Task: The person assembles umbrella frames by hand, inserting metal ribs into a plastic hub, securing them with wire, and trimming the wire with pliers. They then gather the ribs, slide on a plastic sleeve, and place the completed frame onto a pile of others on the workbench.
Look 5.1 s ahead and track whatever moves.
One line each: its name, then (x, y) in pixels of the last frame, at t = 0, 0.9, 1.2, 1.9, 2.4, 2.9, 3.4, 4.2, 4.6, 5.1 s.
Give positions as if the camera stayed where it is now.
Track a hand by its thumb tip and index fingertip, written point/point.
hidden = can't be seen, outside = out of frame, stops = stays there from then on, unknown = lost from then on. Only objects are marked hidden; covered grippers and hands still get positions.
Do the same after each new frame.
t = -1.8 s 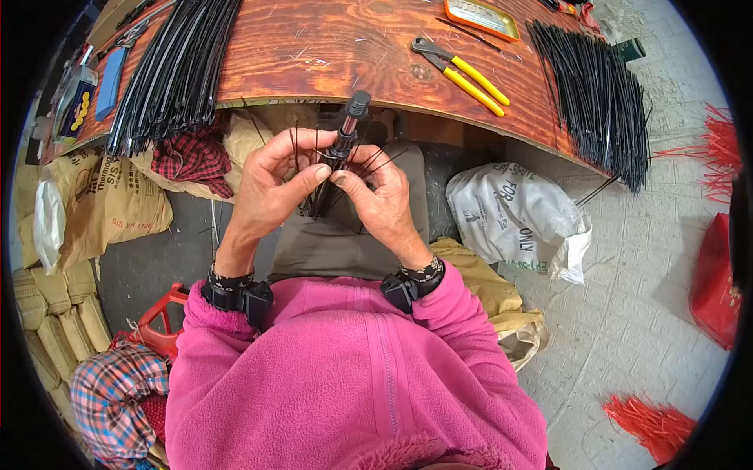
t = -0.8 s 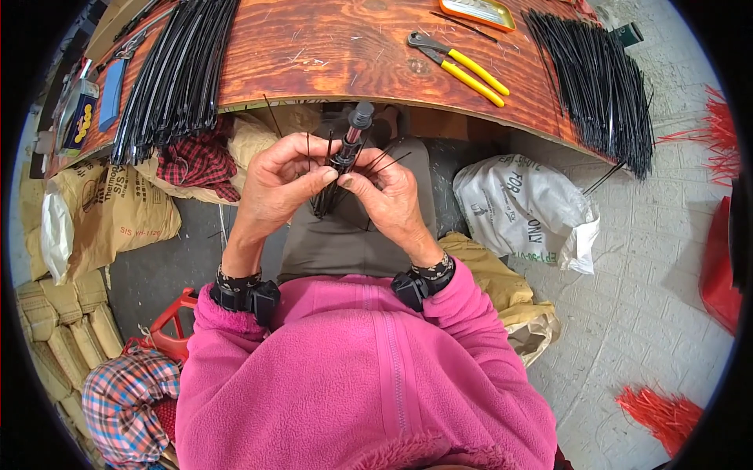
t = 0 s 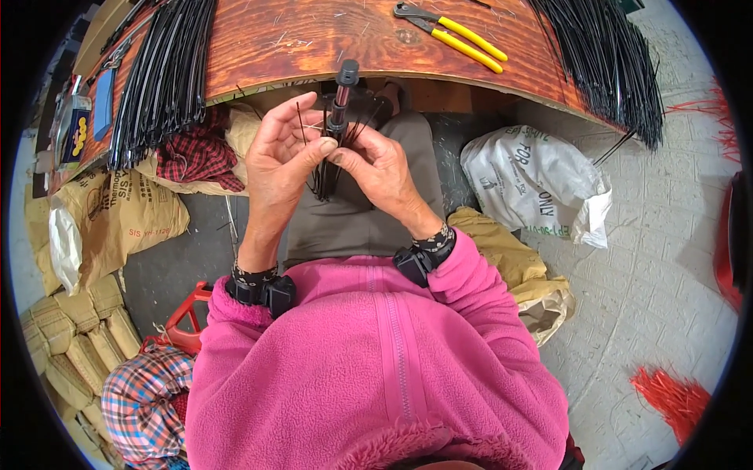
black folded umbrella frame: (334, 132) (320, 142) (309, 149) (295, 146) (299, 151) (302, 152) (301, 148) (309, 140) stops
left hand: (330, 142)/(312, 97) (282, 133)/(288, 94) (285, 159)/(304, 96) (291, 148)/(291, 113) (298, 162)/(301, 122) (303, 162)/(299, 127) (307, 156)/(299, 123) (314, 145)/(305, 114) (311, 150)/(305, 116) (316, 151)/(316, 117)
right hand: (334, 152)/(329, 132) (334, 152)/(300, 139) (323, 159)/(288, 152) (316, 153)/(279, 149) (347, 122)/(313, 132) (319, 150)/(316, 141) (314, 163)/(320, 153) (323, 159)/(330, 152) (314, 162)/(326, 151) (319, 163)/(297, 151)

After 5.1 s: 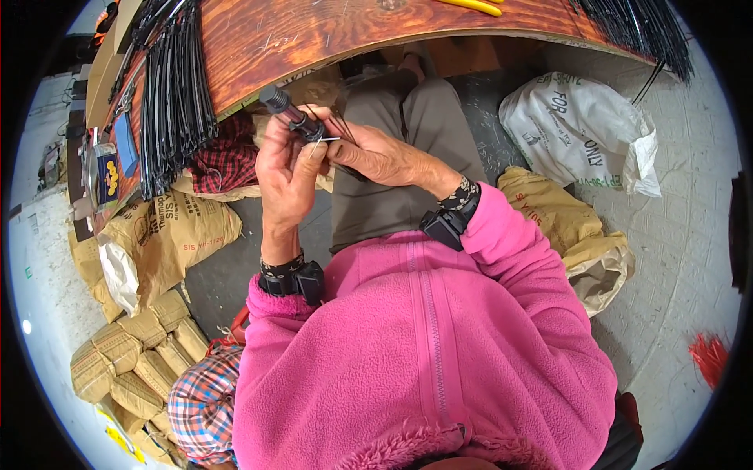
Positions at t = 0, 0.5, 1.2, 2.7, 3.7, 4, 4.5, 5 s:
black folded umbrella frame: (315, 133) (333, 135) (337, 116) (326, 116) (334, 121) (345, 123) (338, 122) (318, 122)
yellow-handled pliers: (468, 5) (468, 5) (468, 5) outside (403, 132) (414, 148) (408, 138) (372, 140)
left hand: (323, 140)/(315, 108) (341, 141)/(346, 84) (340, 123)/(361, 112) (328, 118)/(347, 103) (345, 125)/(361, 108) (353, 127)/(370, 104) (344, 129)/(364, 109) (315, 121)/(337, 101)
right hand: (327, 151)/(311, 144) (350, 146)/(329, 171) (384, 128)/(377, 109) (432, 1)/outside (405, 153)/(428, 154) (416, 156)/(429, 170) (414, 165)/(428, 150) (374, 156)/(384, 158)

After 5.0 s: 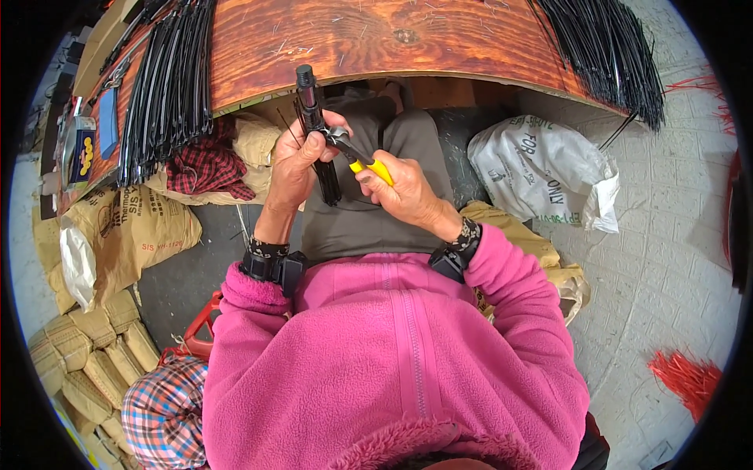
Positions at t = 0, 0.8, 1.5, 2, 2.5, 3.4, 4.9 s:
black folded umbrella frame: (318, 135) (329, 145) (327, 138) (324, 135) (327, 137) (332, 137) (351, 136)
yellow-handled pliers: (362, 161) (394, 182) (392, 179) (386, 170) (389, 163) (392, 159) (425, 156)
left hand: (317, 133)/(338, 118) (334, 146)/(345, 120) (333, 143)/(344, 117) (334, 148)/(345, 124) (335, 144)/(347, 120) (341, 143)/(351, 120) (370, 149)/(372, 118)
right hand: (361, 177)/(369, 179) (413, 217)/(410, 211) (409, 191)/(408, 198) (409, 202)/(410, 214) (409, 187)/(385, 155) (428, 176)/(393, 148) (431, 167)/(440, 156)

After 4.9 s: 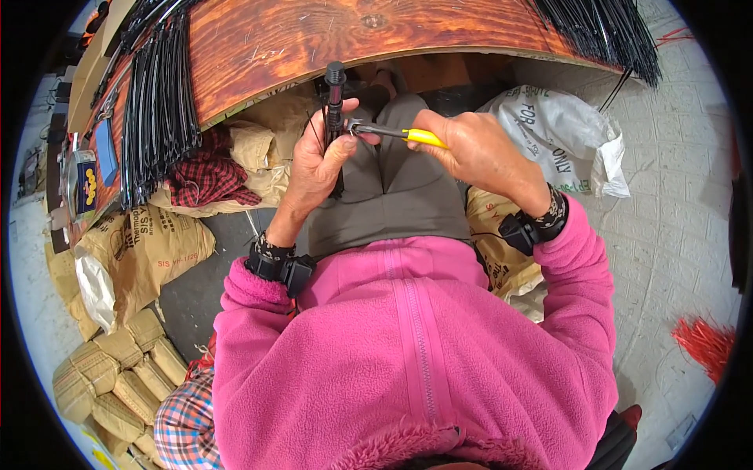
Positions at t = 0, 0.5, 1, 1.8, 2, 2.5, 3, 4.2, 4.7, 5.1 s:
black folded umbrella frame: (334, 127) (342, 109) (310, 95) (266, 121) (249, 101) (144, 116) (125, 174) (138, 143) stops
yellow-handled pliers: (402, 134) (400, 104) (438, 12) stops
left hand: (355, 137)/(353, 105) (355, 141)/(351, 109) (320, 132)/(326, 107) (270, 175)/(296, 146) (238, 220)/(261, 178) (102, 207)/(107, 169) (92, 161)/(105, 133) (141, 116)/(125, 100) (139, 114)/(128, 101) (137, 103)/(135, 91)
right hand: (419, 146)/(426, 133) (407, 125)/(418, 116) (457, 31)/(466, 6) (255, 115)/(256, 108) (224, 87)/(233, 93) (144, 107)/(144, 100) (161, 190)/(134, 208) (265, 57)/(252, 56) stops

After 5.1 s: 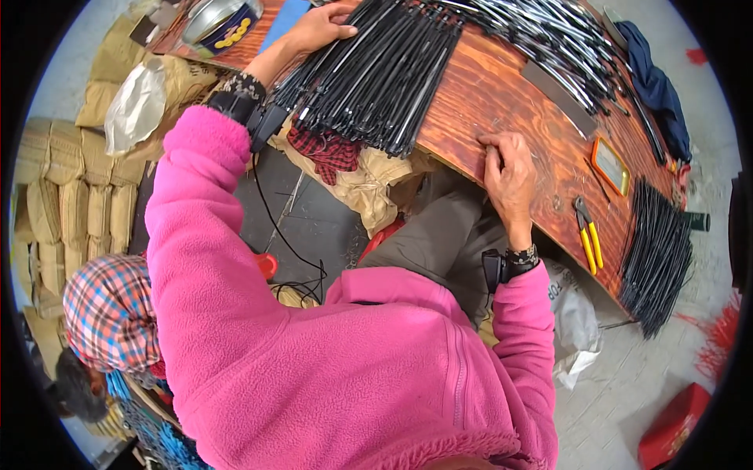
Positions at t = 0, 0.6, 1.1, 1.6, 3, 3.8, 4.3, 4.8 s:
left hand: (354, 28)/(358, 14) (368, 34)/(369, 14) (357, 42)/(360, 11) (479, 166)/(503, 131) (373, 137)/(383, 136) (335, 146)/(333, 131) (313, 140)/(309, 118) (296, 126)/(292, 110)
right hand: (496, 147)/(490, 141) (498, 146)/(494, 140) (501, 148)/(497, 142) (530, 191)/(531, 184) (606, 221)/(609, 217) stops

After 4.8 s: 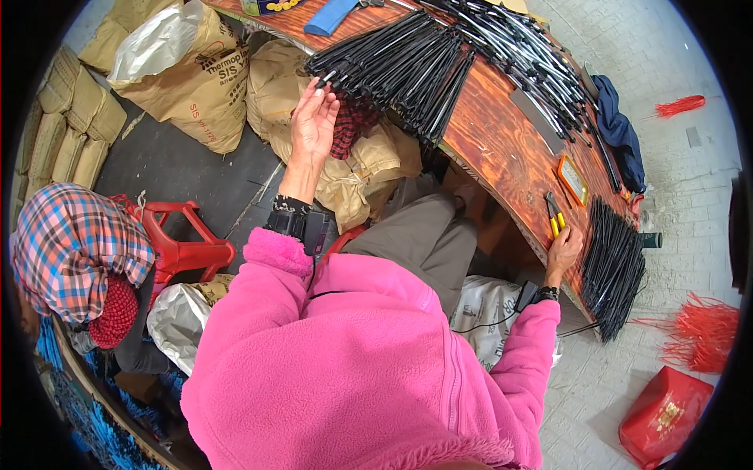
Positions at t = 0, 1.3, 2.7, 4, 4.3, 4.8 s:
left hand: (318, 94)/(316, 82) (315, 77)/(312, 65) (413, 247)/(412, 221) (348, 102)/(345, 104) stops

